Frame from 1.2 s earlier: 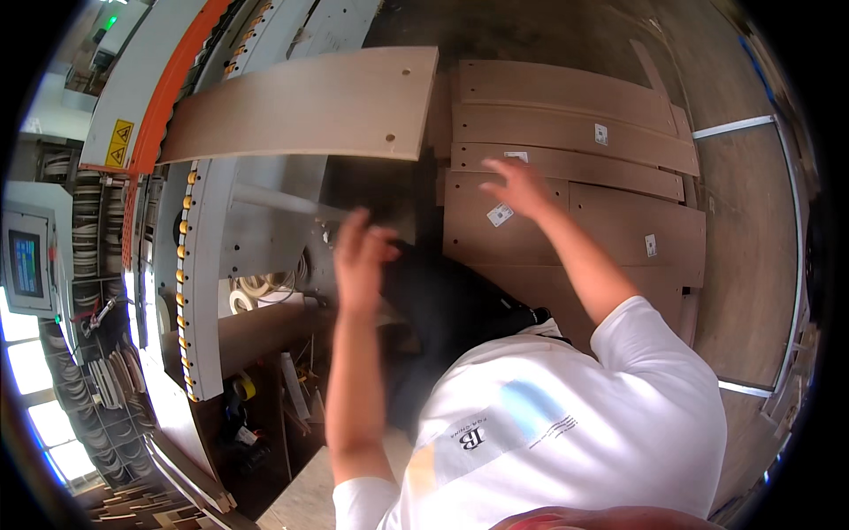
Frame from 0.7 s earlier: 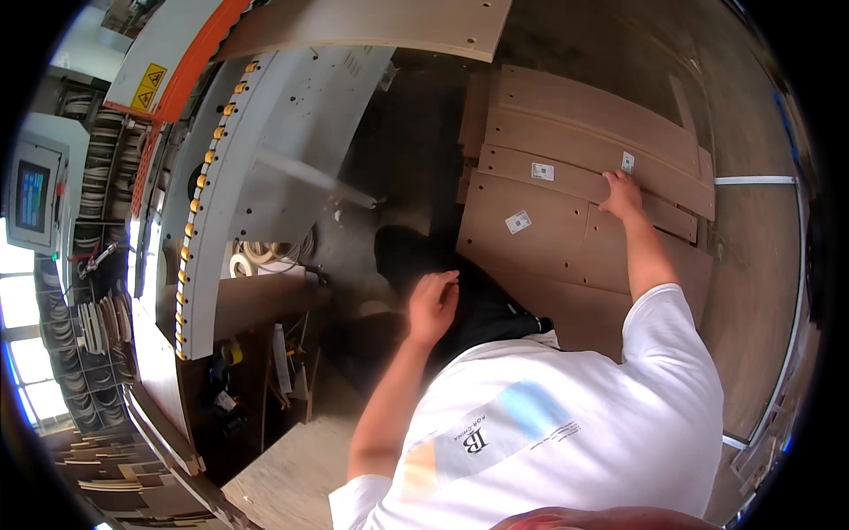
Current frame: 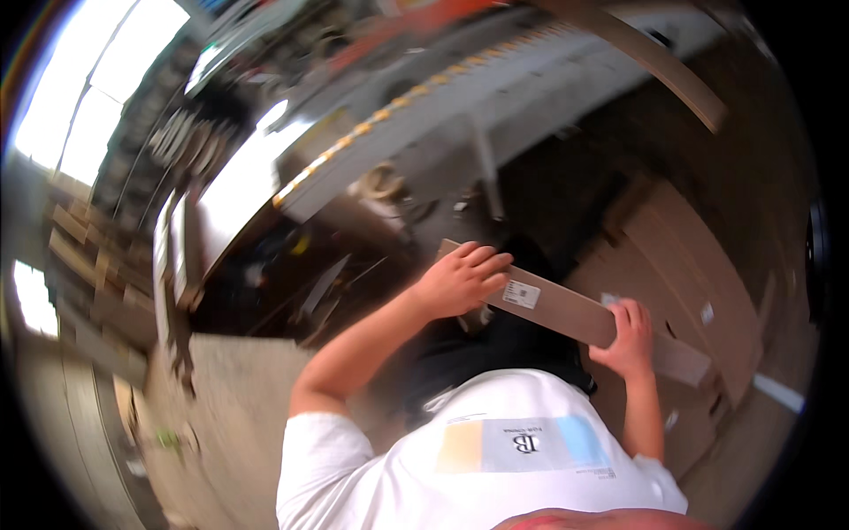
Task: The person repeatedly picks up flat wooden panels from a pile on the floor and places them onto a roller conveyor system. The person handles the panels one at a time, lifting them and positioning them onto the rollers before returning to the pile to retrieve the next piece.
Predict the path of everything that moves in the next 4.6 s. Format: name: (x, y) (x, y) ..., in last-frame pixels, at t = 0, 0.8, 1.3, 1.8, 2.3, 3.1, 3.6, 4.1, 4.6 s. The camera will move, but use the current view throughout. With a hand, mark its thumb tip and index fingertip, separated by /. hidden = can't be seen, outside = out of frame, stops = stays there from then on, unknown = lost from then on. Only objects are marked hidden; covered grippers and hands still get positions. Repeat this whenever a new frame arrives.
narrow wooden strip with label: (570, 311) (177, 286) (150, 309) (156, 286) (160, 269) hidden hidden hidden hidden
wide brown wooden panel: (688, 285) (688, 285) (688, 285) (688, 285) (688, 285) (688, 285) (690, 291) (698, 273) (636, 264)
left hand: (483, 296)/(500, 277) (210, 392)/(191, 384) (171, 377)/(160, 374) (171, 353)/(166, 349) (169, 324)/(167, 317) (553, 326)/(554, 323) (555, 316)/(555, 320) (557, 316)/(558, 318) (586, 286)/(592, 277)
right hand: (599, 342)/(612, 308) (494, 305)/(487, 290) (515, 312)/(510, 298) (514, 313)/(509, 300) (504, 315)/(503, 304) (631, 267)/(646, 253) (683, 267)/(699, 228) (678, 275)/(687, 236) (590, 301)/(608, 246)

